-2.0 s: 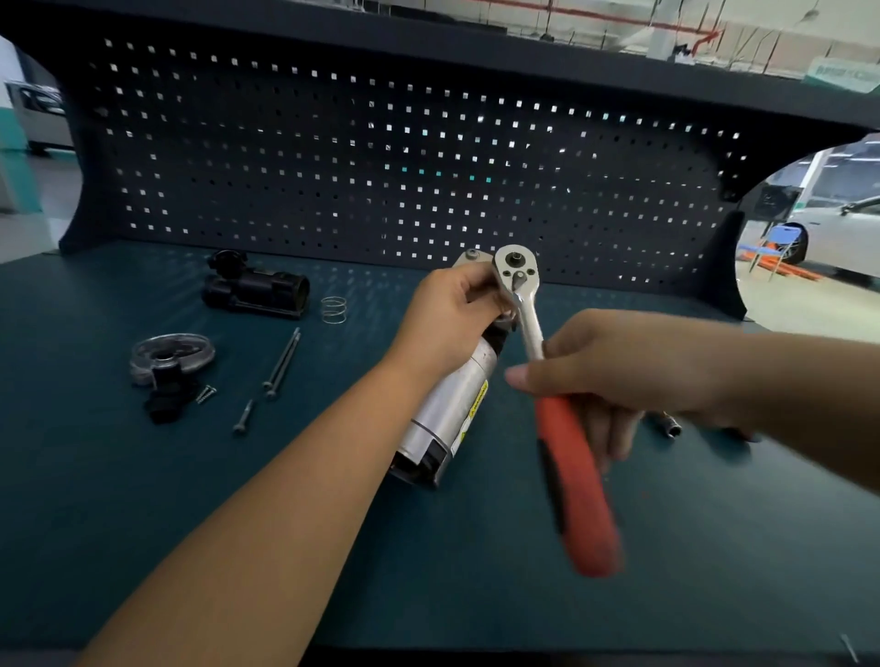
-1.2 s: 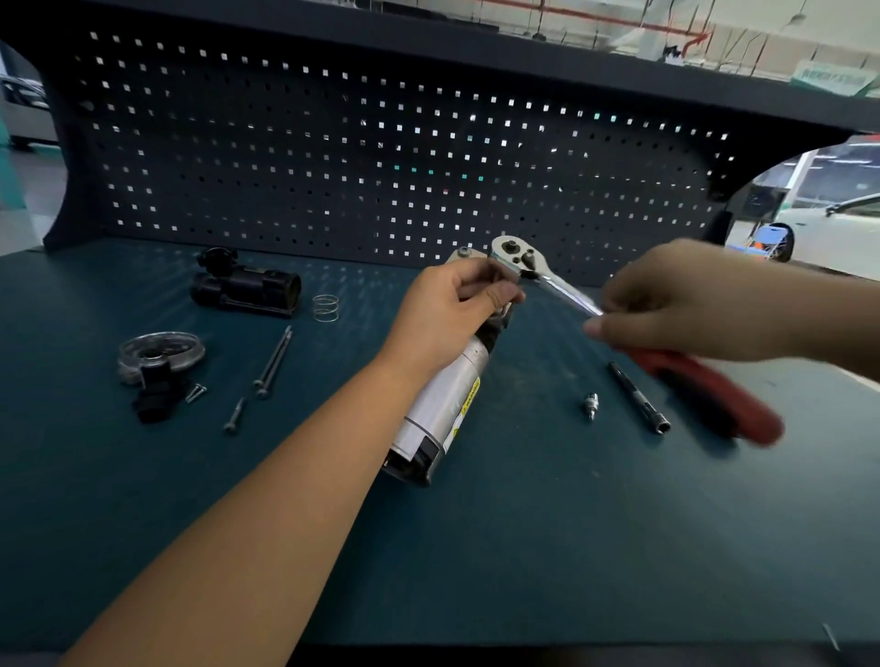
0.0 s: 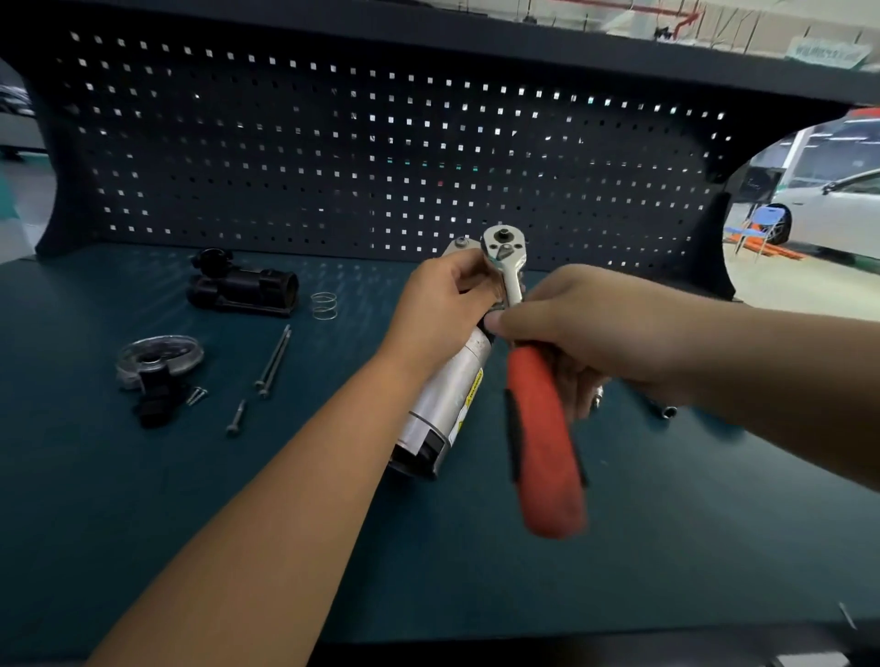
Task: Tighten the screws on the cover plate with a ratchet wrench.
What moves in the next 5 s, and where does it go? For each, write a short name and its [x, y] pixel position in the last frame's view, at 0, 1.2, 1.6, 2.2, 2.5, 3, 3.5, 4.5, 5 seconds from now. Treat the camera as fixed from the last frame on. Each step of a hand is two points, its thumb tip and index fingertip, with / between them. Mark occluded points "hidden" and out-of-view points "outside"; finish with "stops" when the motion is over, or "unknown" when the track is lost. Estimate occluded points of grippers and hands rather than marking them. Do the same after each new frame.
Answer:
red-handled ratchet wrench: [525, 358] [552, 383] [558, 215] [508, 371] [626, 326] [555, 237] [574, 382] [615, 238] [497, 381]
right hand: [484, 326]/[526, 357] [507, 360]/[554, 383] [572, 209]/[556, 218] [466, 327]/[506, 358] [557, 329]/[605, 322] [552, 238]/[554, 230] [505, 326]/[555, 346] [622, 253]/[648, 236] [440, 361]/[461, 411]

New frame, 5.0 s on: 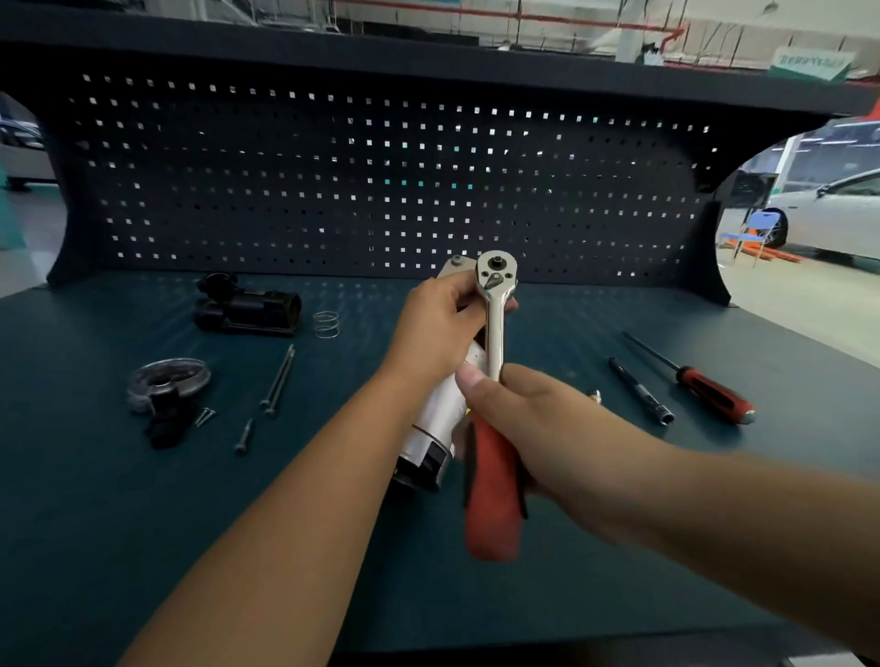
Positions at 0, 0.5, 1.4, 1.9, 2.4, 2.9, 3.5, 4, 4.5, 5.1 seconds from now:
red-handled ratchet wrench: [492, 392] [587, 222] [458, 387] [620, 293] [613, 249] [523, 375] [581, 373] [566, 216] [609, 345] [554, 385]
silver motor body with warning label: [445, 399] [455, 386] [478, 372] [458, 386] stops
left hand: [490, 300]/[518, 295] [497, 298]/[506, 291] [507, 293]/[517, 298] [504, 299]/[519, 291] [508, 291]/[514, 288] [503, 302]/[510, 293] [490, 300]/[497, 304] [508, 287]/[512, 292] [506, 288]/[516, 293] [490, 294]/[512, 295]
right hand: [437, 375]/[459, 422] [614, 230]/[611, 188] [383, 402]/[404, 450] [614, 338]/[673, 342] [621, 262]/[649, 252] [472, 363]/[504, 421] [541, 426]/[592, 436] [579, 212]/[573, 190] [610, 385]/[675, 383] [517, 451]/[577, 452]

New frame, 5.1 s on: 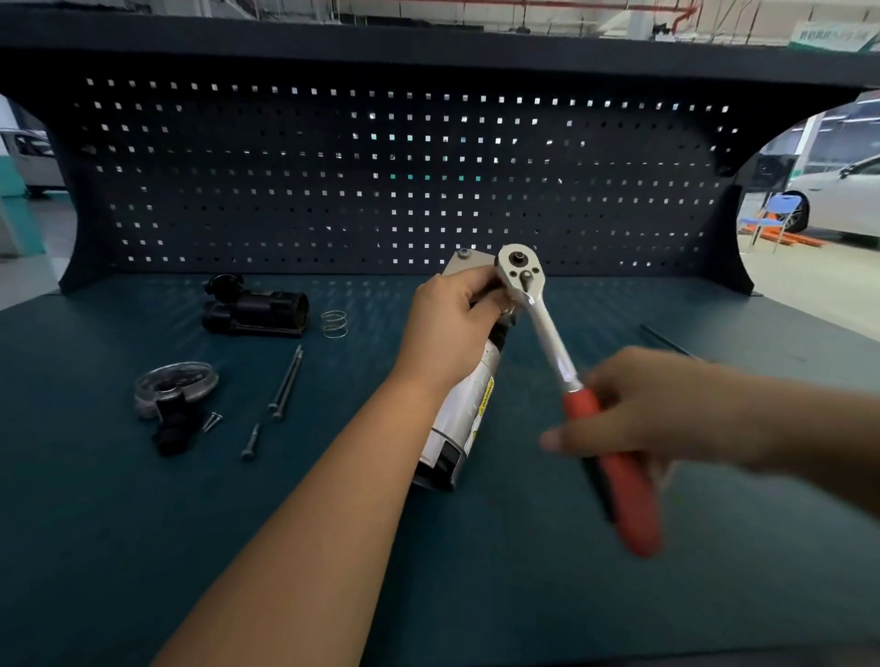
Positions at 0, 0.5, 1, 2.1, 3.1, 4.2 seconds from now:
red-handled ratchet wrench: [573, 388] [569, 213] [632, 341] [555, 212] [593, 384] [576, 384]
right hand: [535, 460]/[600, 460] [601, 192]/[588, 188] [622, 389]/[687, 374] [591, 178]/[570, 175] [563, 420]/[633, 423] [538, 379]/[621, 404]

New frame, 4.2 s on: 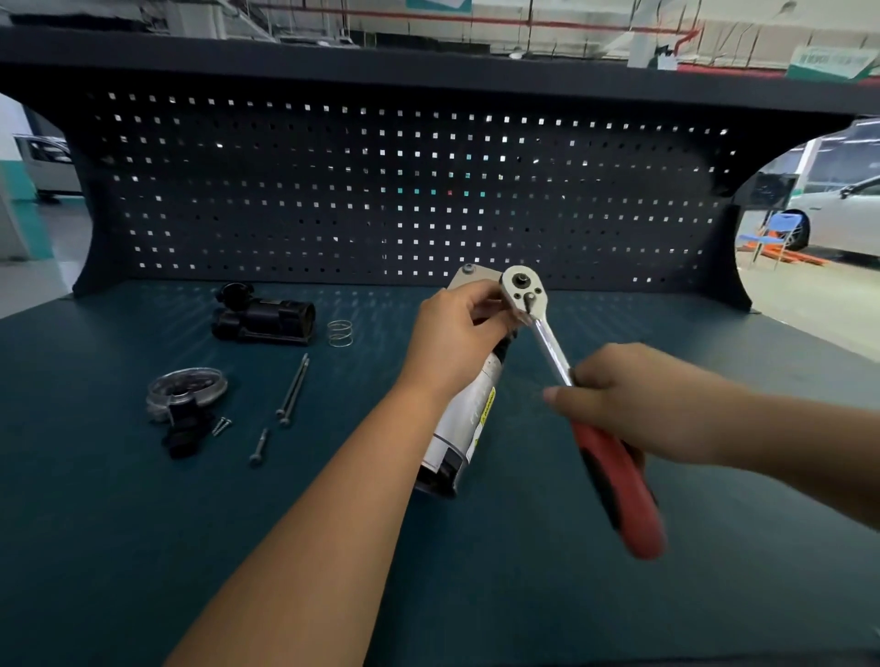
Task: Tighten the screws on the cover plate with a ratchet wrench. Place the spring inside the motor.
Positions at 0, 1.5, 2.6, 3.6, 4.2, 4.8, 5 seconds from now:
red-handled ratchet wrench: [573, 396] [659, 299] [648, 442] stops
silver motor body with warning label: [470, 397] [475, 394] [455, 365] [466, 409] [462, 395] [424, 361] [424, 361]
left hand: [510, 314]/[523, 306] [528, 318]/[525, 279] [478, 377]/[425, 368] [445, 372]/[424, 397] [479, 430]/[449, 354] [353, 316]/[342, 340] [333, 334]/[330, 324]
right hand: [537, 391]/[616, 416] [652, 310]/[676, 344] [644, 434]/[649, 439] [637, 437]/[640, 442] [649, 450]/[645, 449] [651, 484]/[647, 465] [642, 472]/[640, 450]

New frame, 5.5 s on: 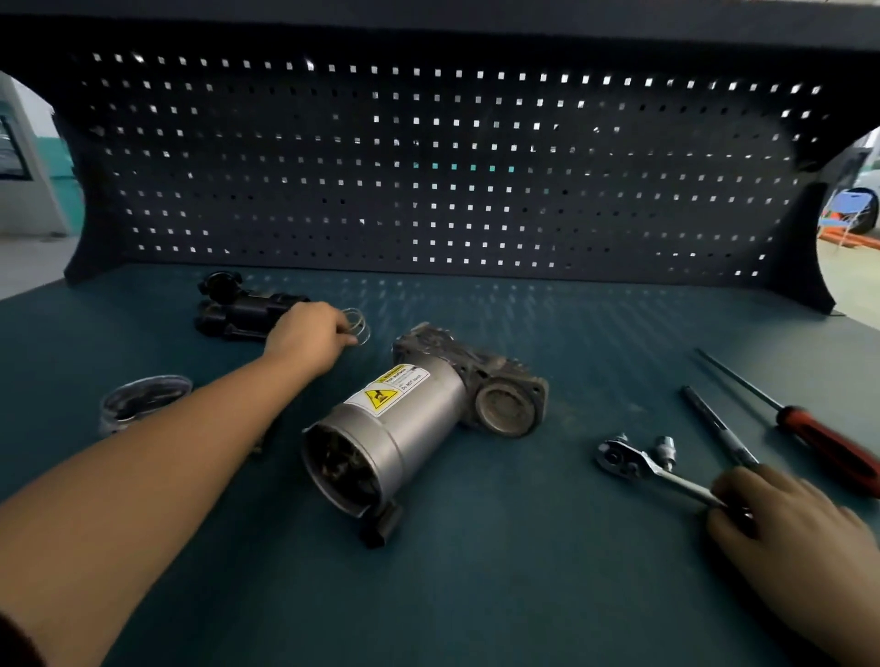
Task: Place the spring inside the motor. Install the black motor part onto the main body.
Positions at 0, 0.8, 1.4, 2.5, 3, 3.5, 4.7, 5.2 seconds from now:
red-handled ratchet wrench: [718, 502] [744, 511] stops
metal coil spring: [355, 327] [506, 426] [495, 409] stops
black cylindrical motor part: [245, 314] [245, 314] [245, 314] [245, 314] [245, 314] [266, 315] outside outside
left hand: [353, 333]/[346, 333] [525, 474]/[509, 466] [488, 408]/[469, 404] [438, 333]/[421, 327] [265, 342]/[271, 276] [255, 341]/[257, 306] [511, 531]/[507, 577] unknown
right hand: [688, 498]/[694, 491] [555, 459]/[549, 430] [481, 432]/[503, 419] [495, 427]/[506, 353] [497, 431]/[506, 357] [498, 432]/[508, 354] [500, 418]/[511, 353] [498, 417]/[506, 354]

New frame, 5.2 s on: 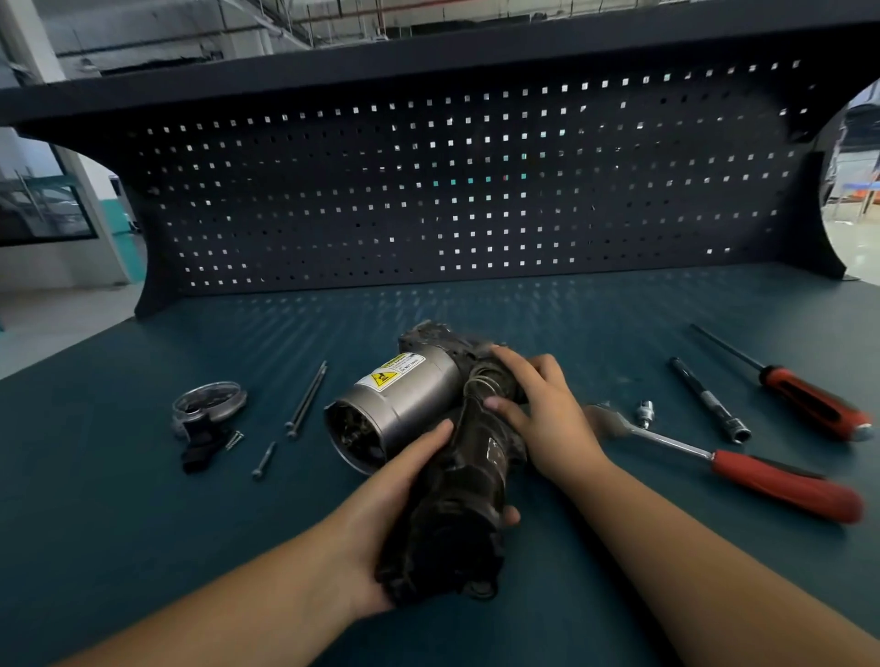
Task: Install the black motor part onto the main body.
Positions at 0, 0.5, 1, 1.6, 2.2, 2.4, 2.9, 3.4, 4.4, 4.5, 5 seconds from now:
black cylindrical motor part: [424, 507] [432, 489] [435, 475] [438, 482] [434, 466] [437, 459] [452, 445] [457, 433] [452, 412] stops
right hand: [485, 392]/[489, 337] [495, 393]/[489, 338] [503, 396]/[488, 342] [508, 397]/[488, 341] [499, 397]/[501, 387] [502, 391]/[495, 385] [515, 363]/[504, 382] [491, 380]/[494, 385] [492, 375]/[493, 379] stops

